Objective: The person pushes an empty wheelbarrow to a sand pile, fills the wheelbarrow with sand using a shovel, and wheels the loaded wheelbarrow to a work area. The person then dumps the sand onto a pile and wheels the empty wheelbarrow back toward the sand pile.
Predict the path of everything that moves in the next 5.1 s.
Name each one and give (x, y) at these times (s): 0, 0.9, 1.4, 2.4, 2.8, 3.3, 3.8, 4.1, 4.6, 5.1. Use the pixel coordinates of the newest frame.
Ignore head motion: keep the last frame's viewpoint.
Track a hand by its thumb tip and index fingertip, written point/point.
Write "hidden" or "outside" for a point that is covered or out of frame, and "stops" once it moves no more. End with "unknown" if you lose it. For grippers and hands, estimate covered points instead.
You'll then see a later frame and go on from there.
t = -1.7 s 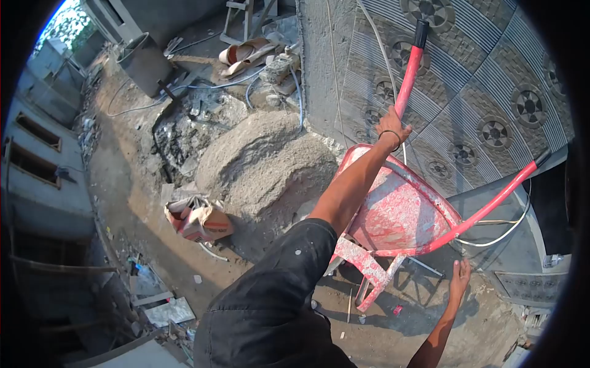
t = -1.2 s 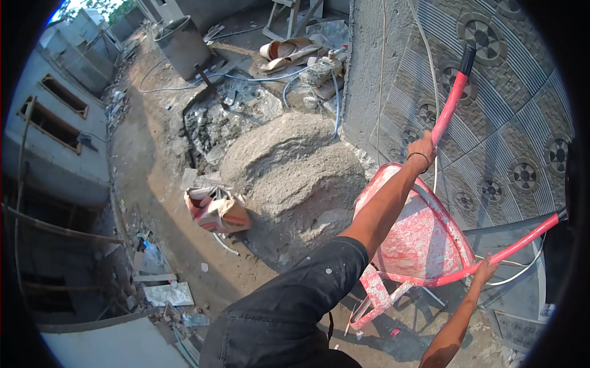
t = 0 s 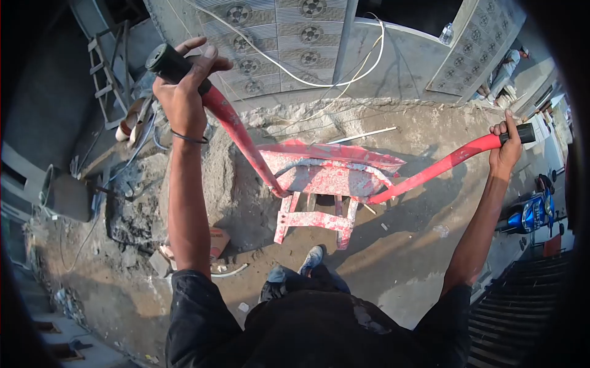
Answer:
red wheelbarrow: (327, 179) (290, 263) (306, 249) (360, 168) (400, 130) (438, 104) (477, 108) (492, 113) (508, 118) (521, 128)
left hand: (208, 52)/(203, 43) (174, 326)/(172, 314) (172, 300)/(170, 289) (256, 162)/(257, 154) (326, 103)/(324, 98) (386, 70)/(384, 67) (445, 70)/(442, 68) (467, 75)/(465, 72) (486, 87)/(483, 85) (506, 98)/(504, 96)
right hand: (507, 113)/(507, 119) outside outside (322, 299)/(339, 296) (369, 239)/(385, 240) (416, 174)/(424, 182) (462, 147)/(470, 162) (476, 144)/(484, 154) (503, 142)/(510, 150) (519, 144)/(524, 152)

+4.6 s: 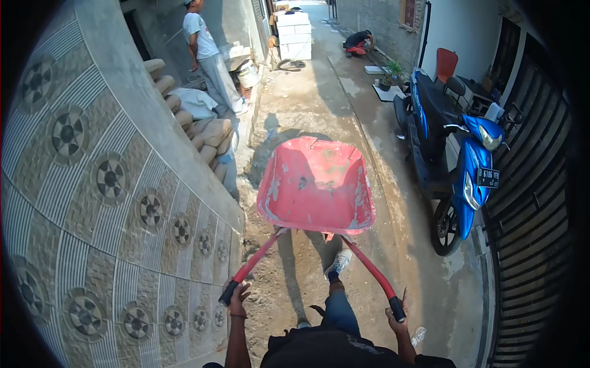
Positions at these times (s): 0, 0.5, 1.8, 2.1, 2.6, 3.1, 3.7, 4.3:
red wheelbarrow: (316, 188) (330, 101) (336, 40) (335, 32) (336, 28) (333, 22) (327, 19) (323, 14)
left hand: (240, 286)/(232, 278) (266, 156)/(260, 155) (307, 52)/(304, 56) (309, 41)/(306, 45) (313, 35)/(311, 38) (317, 30)/(315, 33) (314, 24)/(313, 27) (312, 19)/(310, 21)
right hand: (386, 312)/(408, 290) (384, 187)/(400, 172) (362, 59)/(368, 58) (357, 47)/(362, 46) (353, 40)/(356, 39) (350, 26)/(351, 26) (343, 23)/(345, 22) (336, 17)/(337, 18)

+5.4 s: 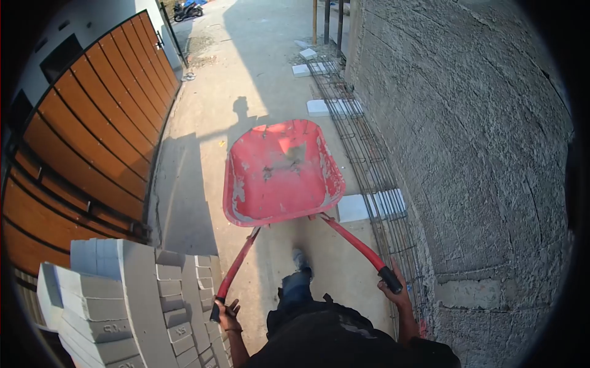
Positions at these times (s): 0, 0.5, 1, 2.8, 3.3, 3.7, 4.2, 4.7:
red wheelbarrow: (283, 176) (272, 91) (263, 48) hidden hidden hidden (239, 13) (231, 15)
left hand: (215, 300)/(215, 295) (210, 162)/(210, 167) (223, 83)/(222, 91) unknown
right hand: (376, 285)/(393, 257) (335, 142)/(347, 126) (308, 66)/(314, 56) unknown

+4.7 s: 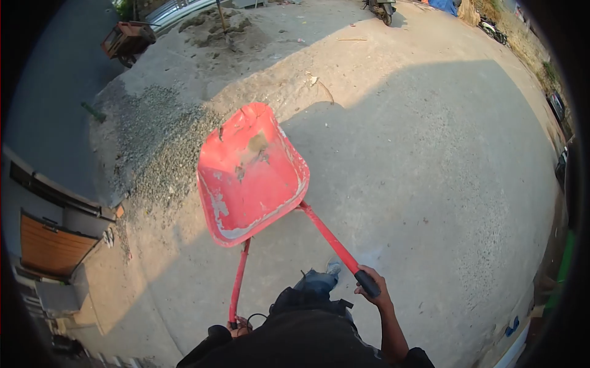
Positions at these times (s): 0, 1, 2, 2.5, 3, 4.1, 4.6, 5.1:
red wheelbarrow: (253, 177) (253, 124) (243, 108) (243, 109) (238, 117) stops
shovel with wooden shaft and blue grip: (221, 18) (221, 18) (221, 18) (221, 18) (221, 18) outside outside outside
left hand: (219, 315)/(228, 315) (328, 184)/(329, 179) (326, 117)/(324, 113) (318, 105)/(316, 103) (300, 53)/(298, 56) outside outside outside
right hand: (351, 292)/(360, 267) (361, 78)/(357, 71) (313, 48)/(314, 53) (308, 46)/(308, 52) (311, 45)/(313, 50) (319, 19)/(322, 24) (301, 10)/(304, 16) (268, 8)/(264, 15)

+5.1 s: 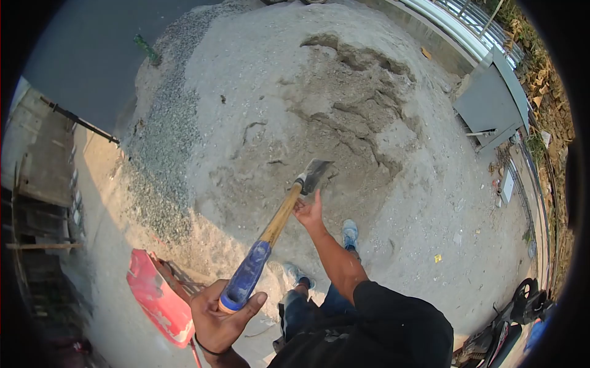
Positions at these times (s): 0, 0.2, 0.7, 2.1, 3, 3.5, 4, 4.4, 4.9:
shovel with wooden shaft and blue grip: (282, 213) (263, 247) (248, 307) (334, 290) (235, 328) (269, 305) (302, 265) (338, 246) (338, 280)
left hand: (255, 304)/(241, 307) (202, 355)/(201, 358) (222, 342)/(222, 343) outside outside outside (228, 336)/(230, 337) (276, 284)/(278, 288) (285, 360)/(287, 359)
right hand: (314, 190)/(292, 198) (274, 213)/(270, 219) (240, 290)/(244, 294) (316, 269)/(319, 270) (201, 340)/(202, 328) (231, 312)/(234, 312) (307, 235)/(310, 239) (345, 213)/(348, 216) (323, 256)/(326, 257)

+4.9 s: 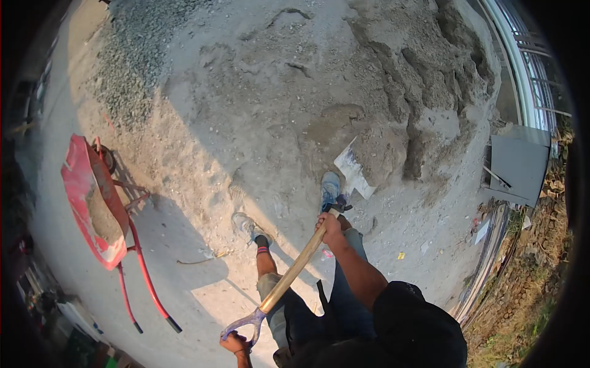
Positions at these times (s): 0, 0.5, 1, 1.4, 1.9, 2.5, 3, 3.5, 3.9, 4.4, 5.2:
shovel with wooden shaft and blue grip: (313, 244) (196, 260) (168, 261) (214, 266) (305, 207) (306, 240) (220, 262) (160, 281) (205, 264) (282, 233) (299, 245)
left hand: (230, 331)/(233, 332) (261, 357)/(263, 358) (269, 342)/(270, 345) (236, 367)/outside (233, 300)/(232, 304) (237, 337)/(237, 336) (268, 357)/(270, 360) (265, 352)/(268, 356) (236, 367)/outside (191, 329)/(193, 334) (222, 333)/(221, 334)
right hand: (319, 215)/(322, 218) (176, 269)/(179, 266) (154, 275)/(155, 261) (193, 276)/(198, 275) (308, 185)/(313, 188) (305, 218)/(308, 219) (198, 276)/(201, 269) (145, 295)/(146, 280) (186, 266)/(189, 265) (281, 213)/(284, 217) (300, 225)/(303, 228)

